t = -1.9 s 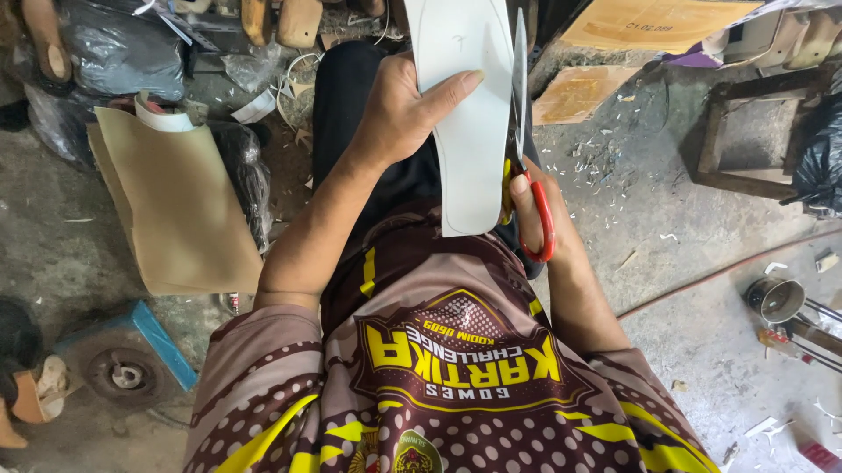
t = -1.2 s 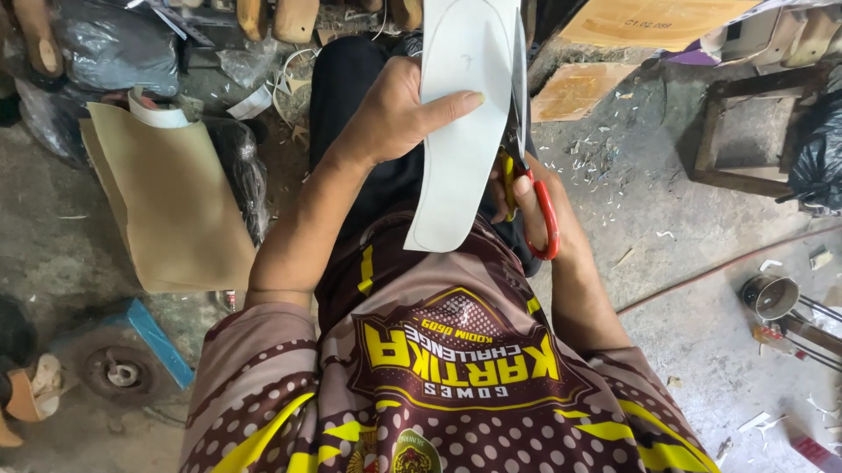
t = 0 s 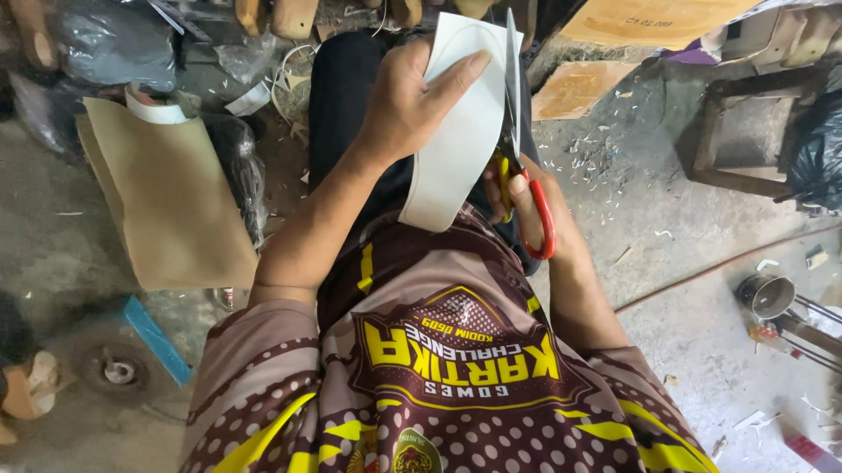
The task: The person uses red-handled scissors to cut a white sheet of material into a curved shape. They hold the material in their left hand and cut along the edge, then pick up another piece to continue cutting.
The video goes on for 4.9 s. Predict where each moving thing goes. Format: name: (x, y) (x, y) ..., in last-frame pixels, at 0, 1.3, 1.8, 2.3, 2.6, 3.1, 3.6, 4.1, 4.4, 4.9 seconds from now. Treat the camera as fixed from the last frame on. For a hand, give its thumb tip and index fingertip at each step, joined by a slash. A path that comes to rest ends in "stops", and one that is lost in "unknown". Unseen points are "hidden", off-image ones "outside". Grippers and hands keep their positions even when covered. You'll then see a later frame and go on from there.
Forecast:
scissors with red and yellow handles: (513, 150) (515, 154) (518, 158) (518, 160) (518, 161) (542, 130) (508, 136) (516, 134) (519, 139) (520, 143)
white insole-shaped sheet: (458, 121) (443, 140) (421, 144) (415, 152) (407, 154) (412, 54) (406, 60) (399, 61) (390, 54) (398, 48)
left hand: (481, 61)/(461, 85) (487, 91)/(455, 111) (478, 101)/(423, 101) (479, 117)/(443, 124) (471, 121)/(438, 125) (416, 87)/(441, 81) (488, 86)/(487, 68) (491, 94)/(488, 72) (484, 86)/(481, 69) (468, 102)/(483, 82)
right hand: (515, 180)/(487, 183) (519, 182)/(490, 188) (523, 190)/(511, 206) (525, 192)/(509, 201) (524, 193)/(516, 205) (546, 151)/(499, 168) (506, 158)/(478, 173) (515, 158)/(484, 168) (516, 162)/(489, 174) (520, 173)/(489, 172)

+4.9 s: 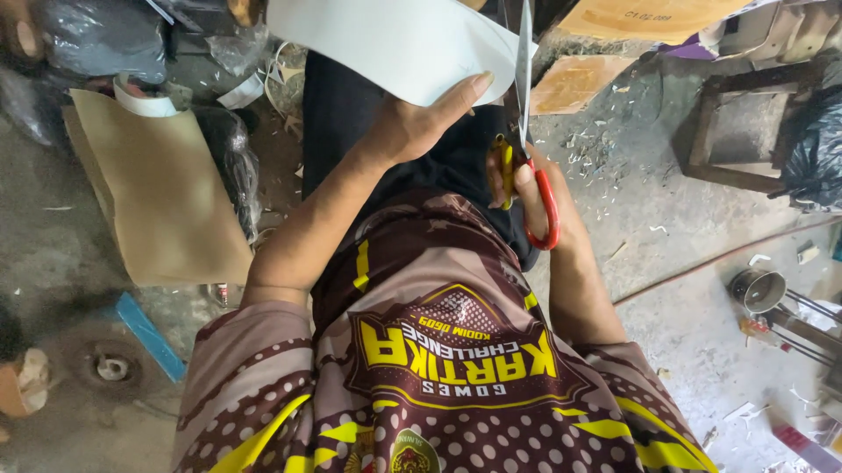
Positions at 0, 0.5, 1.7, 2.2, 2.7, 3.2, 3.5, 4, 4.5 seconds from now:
scissors with red and yellow handles: (520, 138) (521, 143) (520, 146) (517, 149) (518, 149) (520, 150) (517, 151) stops
white insole-shaped sheet: (395, 39) (399, 39) (406, 39) (419, 46) (424, 44) (436, 50) (434, 54) (435, 60) (433, 74)
left hand: (466, 95)/(482, 75) (475, 99)/(473, 58) (471, 98)/(475, 58) (466, 111)/(472, 65) (445, 77)/(447, 39) (423, 29)/(431, 22) (423, 32)/(424, 33) (432, 44)/(435, 46) (440, 62)/(444, 54)
right hand: (520, 169)/(487, 168) (523, 174)/(499, 180) (523, 172)/(504, 187) (522, 179)/(503, 188) (519, 177)/(509, 196) (521, 178)/(508, 198) stops

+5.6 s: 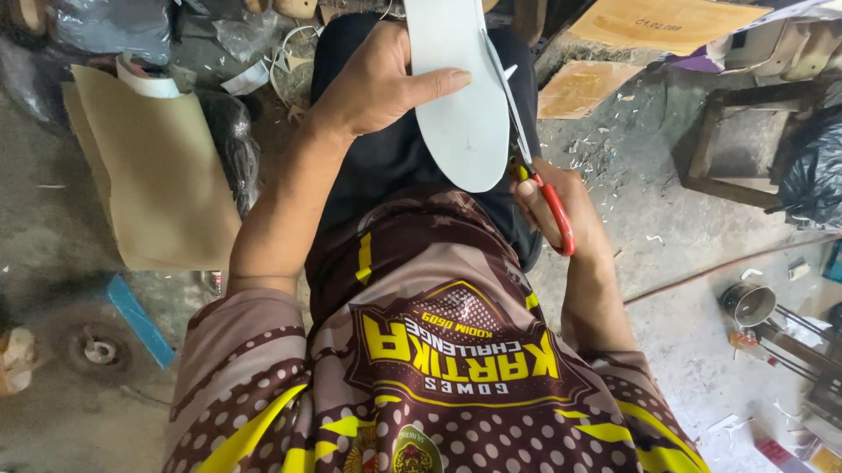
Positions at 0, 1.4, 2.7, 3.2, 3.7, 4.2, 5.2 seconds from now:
scissors with red and yellow handles: (524, 155) (536, 196) (547, 225) (550, 228) (551, 229) (550, 232) (524, 145)
white insole-shaped sheet: (455, 81) (466, 94) (484, 106) (490, 121) (493, 123) (493, 132) (477, 129)
left hand: (465, 77)/(474, 62) (462, 51)/(456, 64) (473, 50)/(453, 74) (482, 70)/(469, 93) (486, 77)/(473, 99) (487, 49)/(468, 75) (495, 63)/(458, 89)
right hand: (519, 181)/(521, 203) (510, 172)/(519, 210) (506, 189)/(512, 207) (504, 190)/(513, 203) (506, 190)/(517, 198) (501, 186)/(514, 190) (521, 168)/(516, 190)

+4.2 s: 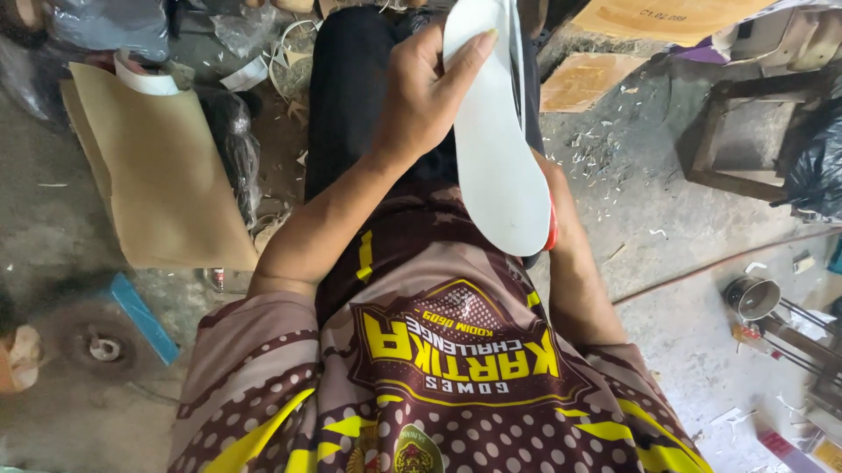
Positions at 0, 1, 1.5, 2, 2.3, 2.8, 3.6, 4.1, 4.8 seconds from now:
scissors with red and yellow handles: (551, 226) (524, 138) (528, 139) (528, 141) (531, 136) (532, 138) (531, 142) (530, 146) (531, 152)
white insole-shaped sheet: (492, 126) (476, 123) (466, 131) (448, 124) (476, 83) (455, 104) (439, 114) (427, 120) (408, 124)
left hand: (486, 41)/(466, 68) (494, 55)/(456, 83) (499, 65)/(465, 86) (489, 61)/(457, 80) (486, 36)/(495, 22) (488, 39)/(452, 63) (488, 55)/(454, 75) (487, 65)/(424, 72) (477, 73)/(415, 74)
right hand: (501, 181)/(515, 184) (521, 162)/(516, 184) (530, 165)/(505, 175) (530, 168)/(512, 181) (532, 163)/(508, 172) (534, 166)/(511, 177) (534, 169)/(511, 179) (534, 174)/(514, 187) (533, 179)/(526, 193)

